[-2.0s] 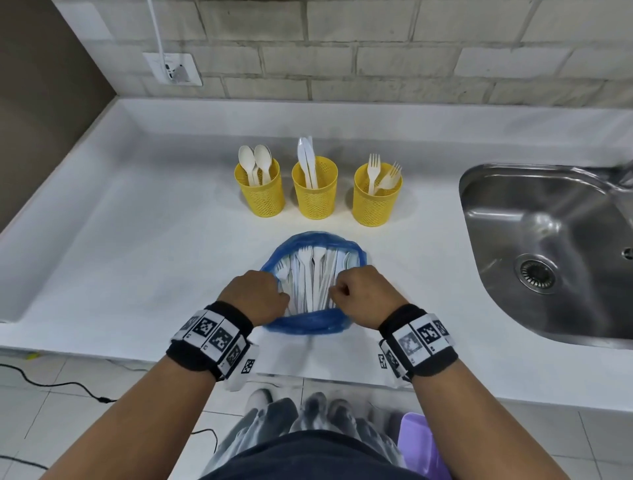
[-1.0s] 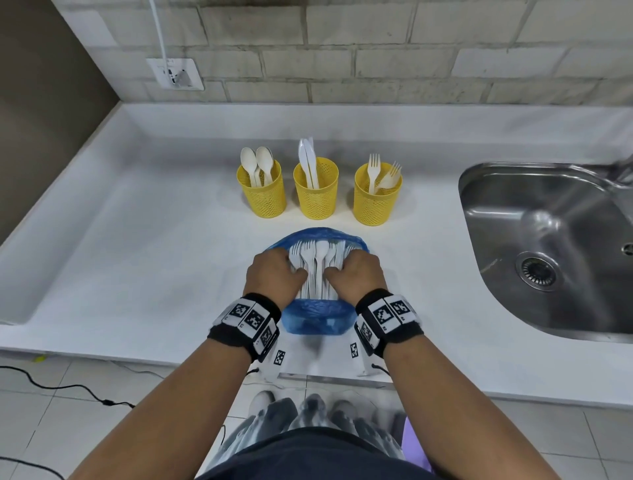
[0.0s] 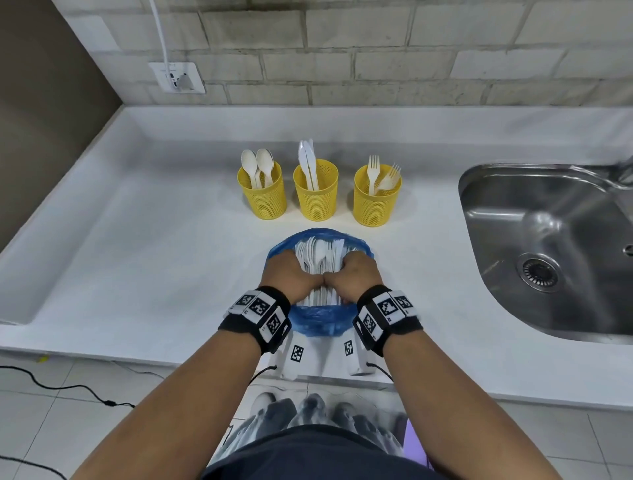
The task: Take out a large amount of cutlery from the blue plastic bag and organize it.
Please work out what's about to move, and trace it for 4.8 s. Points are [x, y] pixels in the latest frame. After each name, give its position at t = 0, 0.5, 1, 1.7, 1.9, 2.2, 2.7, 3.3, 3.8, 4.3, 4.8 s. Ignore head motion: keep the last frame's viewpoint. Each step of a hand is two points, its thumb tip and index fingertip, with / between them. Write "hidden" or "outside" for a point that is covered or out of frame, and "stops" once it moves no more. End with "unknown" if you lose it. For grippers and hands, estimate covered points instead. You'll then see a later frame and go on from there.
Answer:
bunch of mixed white plastic cutlery: [320, 268] [312, 266] [314, 265] [304, 264] [308, 263] [310, 261] [307, 259] [311, 262] [309, 265] [316, 263] [312, 242]
left hand: [321, 279]/[316, 271] [307, 268]/[300, 264] [313, 276]/[308, 263] [305, 272]/[286, 251] [308, 273]/[288, 252] [308, 269]/[291, 248] [310, 267]/[305, 253] [315, 274]/[317, 256] [310, 280]/[314, 268] [335, 280]/[334, 255] [332, 250]/[323, 225]
right hand: [325, 277]/[329, 279] [310, 272]/[328, 274] [322, 266]/[326, 272] [346, 275]/[345, 289] [343, 270]/[345, 279] [323, 260]/[332, 275] [325, 262]/[327, 272] [323, 266]/[323, 266] [316, 272]/[320, 277] [323, 264]/[319, 258] [332, 263]/[319, 251]

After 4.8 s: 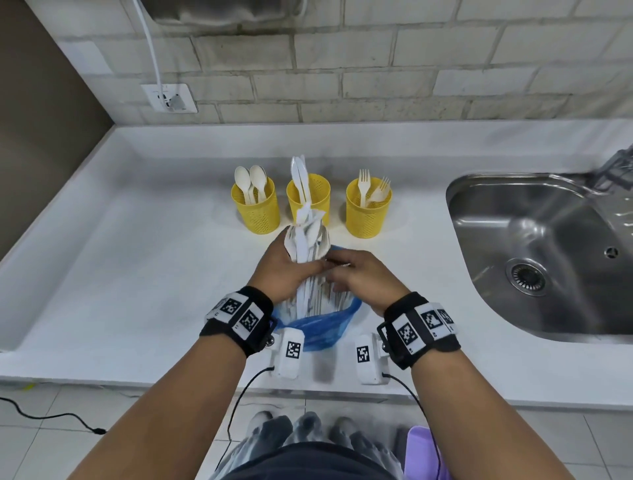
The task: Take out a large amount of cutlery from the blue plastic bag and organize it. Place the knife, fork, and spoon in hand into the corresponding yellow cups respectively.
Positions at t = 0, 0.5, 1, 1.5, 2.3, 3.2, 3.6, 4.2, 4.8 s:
bunch of mixed white plastic cutlery: [308, 255] [321, 219] [332, 223] [329, 228] [336, 206] [327, 218] [335, 224] [321, 216] [281, 200]
left hand: [328, 262]/[318, 238] [344, 233]/[340, 205] [317, 162]/[287, 128] [326, 155]/[317, 129] [299, 204]/[326, 204] [349, 222]/[346, 206] [361, 237]/[363, 216] [346, 222]/[344, 202] [301, 204]/[306, 206]
right hand: [328, 275]/[314, 264] [305, 259]/[312, 223] [321, 260]/[327, 255] [312, 250]/[322, 251] [299, 220]/[305, 206] [302, 249]/[299, 216] [309, 266]/[303, 250] [311, 277]/[303, 249] [307, 165]/[301, 152]

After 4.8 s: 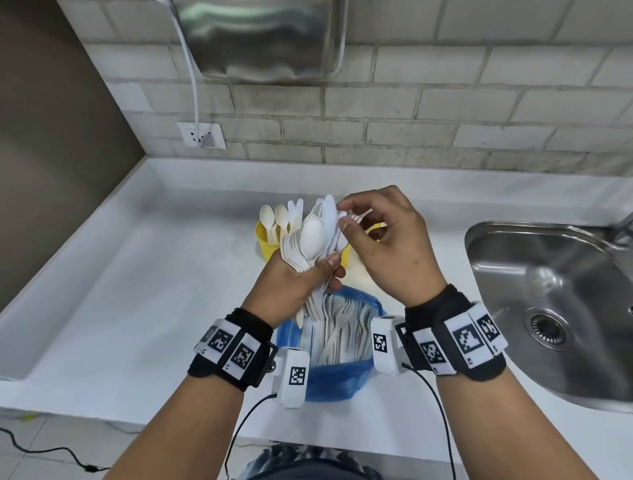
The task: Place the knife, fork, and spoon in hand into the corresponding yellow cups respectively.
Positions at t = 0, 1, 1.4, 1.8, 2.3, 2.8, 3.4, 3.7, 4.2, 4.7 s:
bunch of mixed white plastic cutlery: [314, 249] [318, 245] [330, 248] [313, 245] [305, 242] [300, 241] [298, 242] [297, 240] [301, 239] [305, 240]
bunch of white plastic knives: hidden hidden [359, 223] [345, 214] [374, 176] [383, 162] [350, 188] [349, 196] [359, 186] [428, 173]
left hand: [333, 254]/[338, 257] [337, 254]/[330, 235] [350, 259]/[341, 238] [332, 255]/[327, 243] [322, 254]/[317, 242] [316, 252]/[310, 245] [318, 256]/[314, 252] [317, 254]/[314, 251] [320, 254]/[319, 251] [322, 254]/[320, 254]
right hand: [344, 220]/[339, 207] [357, 212]/[356, 206] [370, 216]/[374, 212] [354, 203]/[355, 204] [406, 137]/[402, 139] [365, 148]/[359, 148] [331, 193]/[331, 193] [327, 202]/[328, 208] [344, 176]/[340, 184] [448, 145]/[430, 151]

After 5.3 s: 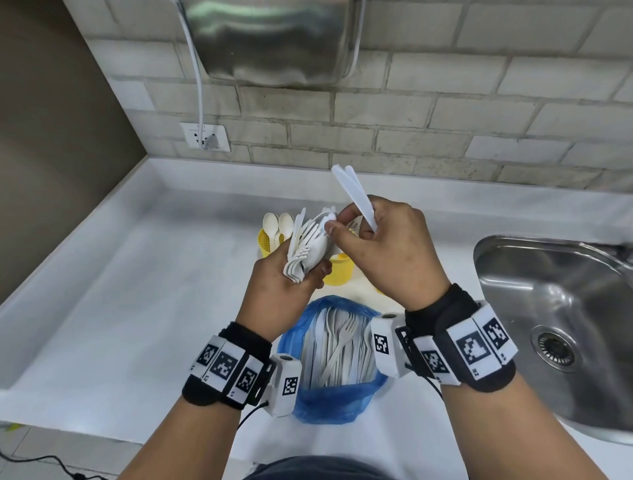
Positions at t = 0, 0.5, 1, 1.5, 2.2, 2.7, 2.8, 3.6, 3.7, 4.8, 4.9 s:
bunch of mixed white plastic cutlery: [309, 249] [309, 250] [308, 249] [311, 250] [315, 247] [315, 248] [314, 247] [319, 250] [321, 250] [318, 245] [315, 244]
bunch of white plastic knives: [363, 205] [360, 203] [366, 203] [364, 202] [375, 201] [388, 200] [392, 198] [437, 195] [453, 196] [395, 192] [391, 192]
right hand: [330, 220]/[342, 227] [329, 219]/[340, 223] [334, 219]/[343, 223] [333, 218]/[339, 231] [343, 207]/[357, 229] [353, 205]/[352, 201] [360, 200]/[354, 203] [434, 173]/[408, 186] [469, 168]/[441, 179] [372, 200]/[372, 206] [364, 201]/[368, 210]

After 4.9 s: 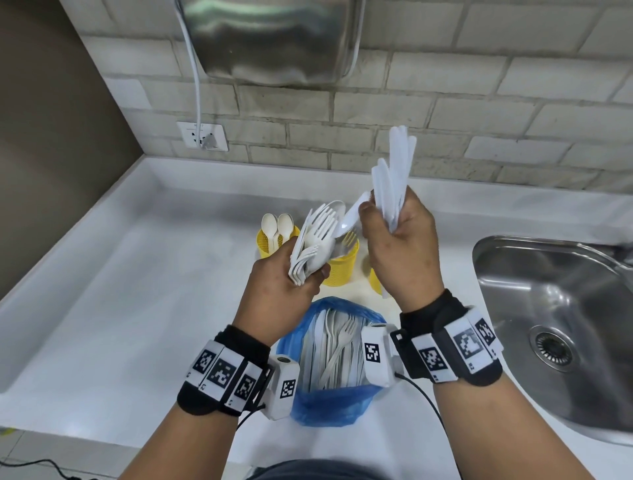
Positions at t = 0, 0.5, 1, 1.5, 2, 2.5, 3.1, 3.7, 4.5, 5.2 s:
bunch of mixed white plastic cutlery: [315, 245] [321, 249] [323, 251] [316, 262] [324, 272] [327, 269] [329, 268] [336, 266] [334, 250] [320, 249]
bunch of white plastic knives: [393, 193] [444, 210] [465, 208] [355, 212] [355, 217] [390, 191] [393, 200] [399, 196] [486, 198] [366, 183]
left hand: [322, 268]/[323, 258] [325, 266]/[320, 248] [305, 276]/[312, 242] [316, 274]/[317, 254] [327, 285]/[321, 273] [331, 290]/[329, 268] [334, 289]/[333, 252] [338, 289]/[338, 254] [326, 271]/[327, 227] [307, 269]/[317, 220]
right hand: [366, 203]/[369, 212] [443, 191]/[435, 192] [476, 177]/[458, 186] [330, 242]/[326, 229] [337, 243]/[335, 242] [352, 217]/[351, 214] [347, 218]/[350, 227] [362, 206]/[356, 202] [482, 161]/[477, 176] [339, 201]/[339, 217]

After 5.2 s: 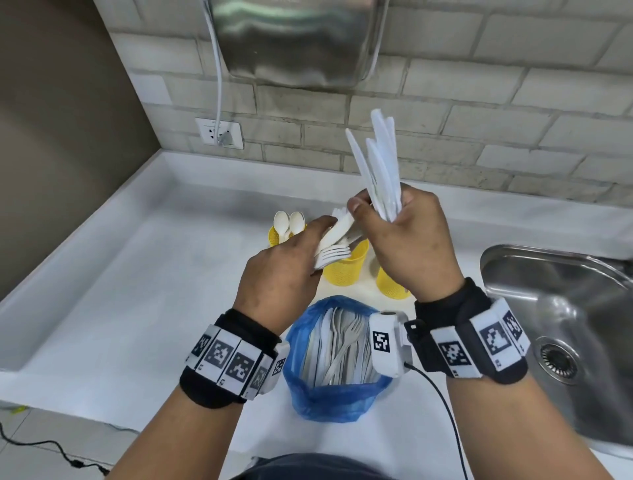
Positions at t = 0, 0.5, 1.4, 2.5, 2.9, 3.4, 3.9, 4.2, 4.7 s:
bunch of mixed white plastic cutlery: [333, 246] [327, 242] [319, 241] [365, 263] [383, 268] [393, 266] [397, 267] [385, 284] [359, 285]
bunch of white plastic knives: [384, 183] [455, 175] [466, 201] [443, 221] [481, 220] [529, 213] [546, 247] [607, 208] [444, 246]
left hand: [319, 266]/[332, 218] [326, 257]/[314, 211] [342, 254]/[336, 261] [379, 282]/[371, 259] [398, 284]/[387, 269] [412, 284]/[401, 269] [416, 277]/[413, 292] [411, 266]/[414, 289] [385, 261]/[396, 267]
right hand: [356, 200]/[355, 215] [420, 168]/[412, 183] [430, 179]/[435, 195] [402, 244]/[408, 240] [430, 233]/[451, 221] [487, 206]/[490, 210] [551, 214]/[551, 218] [566, 171]/[558, 198] [410, 249]/[407, 252]

